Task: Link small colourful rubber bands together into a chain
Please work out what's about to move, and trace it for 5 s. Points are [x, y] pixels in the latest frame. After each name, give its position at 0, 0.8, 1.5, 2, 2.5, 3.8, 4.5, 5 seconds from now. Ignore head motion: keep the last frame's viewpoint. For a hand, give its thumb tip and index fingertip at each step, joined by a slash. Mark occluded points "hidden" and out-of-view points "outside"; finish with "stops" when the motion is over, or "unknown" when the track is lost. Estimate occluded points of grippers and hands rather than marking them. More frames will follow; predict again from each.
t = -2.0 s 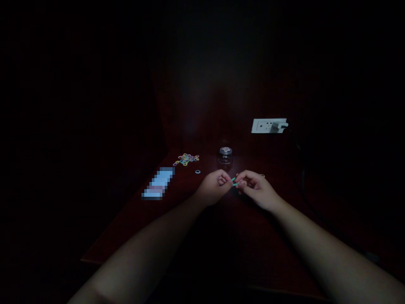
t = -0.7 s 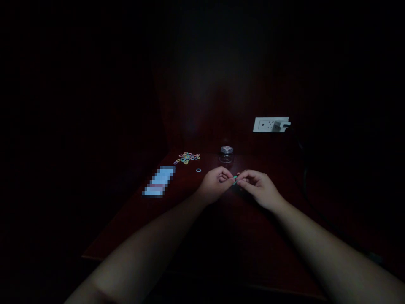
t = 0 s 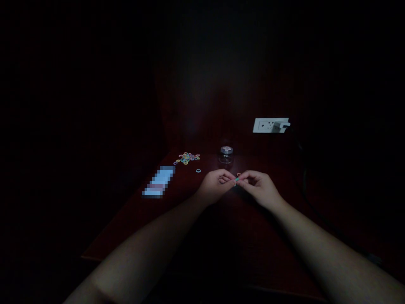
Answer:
green rubber band: [237, 180] [238, 181] [236, 180] [239, 180] [235, 183] [235, 189] stops
left hand: [238, 183]/[236, 180] [238, 185]/[237, 183] [237, 186]/[235, 182] [236, 185]/[235, 187] [237, 188]/[236, 192] [236, 196]/[235, 194] [234, 191]/[233, 190] [235, 189]/[233, 189]

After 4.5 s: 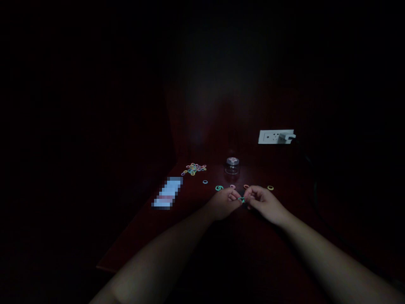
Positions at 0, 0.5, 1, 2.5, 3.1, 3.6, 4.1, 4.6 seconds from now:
left hand: [241, 204]/[241, 202] [243, 201]/[241, 202] [243, 200]/[242, 201] [240, 194]/[243, 198] [241, 195]/[242, 193] [242, 200]/[241, 200] stops
right hand: [244, 199]/[245, 200] [244, 198]/[247, 199] [244, 196]/[246, 199] [244, 196]/[246, 198] [244, 195]/[246, 198] [247, 188]/[250, 193] [243, 192]/[246, 196] [243, 193]/[246, 197]

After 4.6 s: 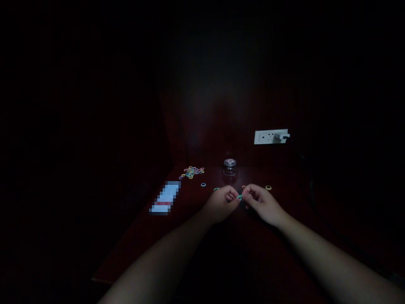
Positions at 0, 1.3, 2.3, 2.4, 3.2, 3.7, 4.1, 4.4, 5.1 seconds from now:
left hand: [241, 200]/[239, 200] [240, 198]/[240, 194] [240, 197]/[240, 198] [240, 197]/[239, 197] [240, 197]/[239, 200] [239, 197]/[238, 201] [241, 196]/[240, 198] [240, 195]/[239, 195] [238, 192]/[237, 191]

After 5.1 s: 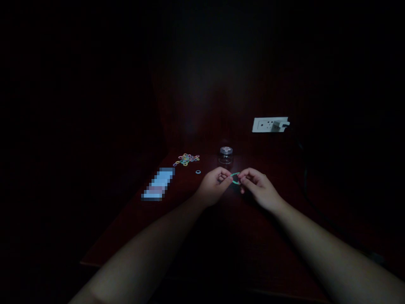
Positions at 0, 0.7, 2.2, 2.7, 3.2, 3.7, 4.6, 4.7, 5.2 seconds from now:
left hand: [233, 178]/[232, 178] [235, 180]/[233, 178] [235, 179]/[233, 178] [236, 186]/[235, 181] [236, 184]/[234, 186] stops
right hand: [239, 178]/[240, 180] [236, 184]/[234, 176] [236, 184]/[236, 184] [240, 179]/[242, 179] [237, 183]/[238, 182] [240, 181]/[240, 184] [238, 185]/[236, 188] stops

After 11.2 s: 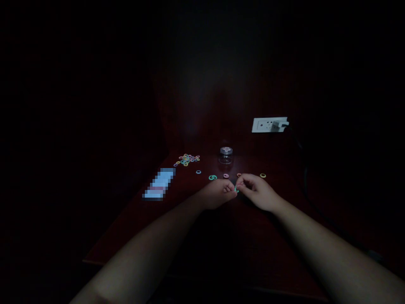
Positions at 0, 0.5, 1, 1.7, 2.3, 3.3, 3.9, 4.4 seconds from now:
green rubber band: [237, 190] [235, 185] [235, 185] [238, 185] [238, 185] [237, 186] [228, 177] [213, 175]
left hand: [237, 194]/[234, 196] [236, 189]/[233, 190] [235, 188]/[232, 189] [237, 190]/[235, 192] [235, 190]/[234, 191] [234, 194]/[232, 195] [226, 179]/[225, 181] [209, 175]/[209, 176]

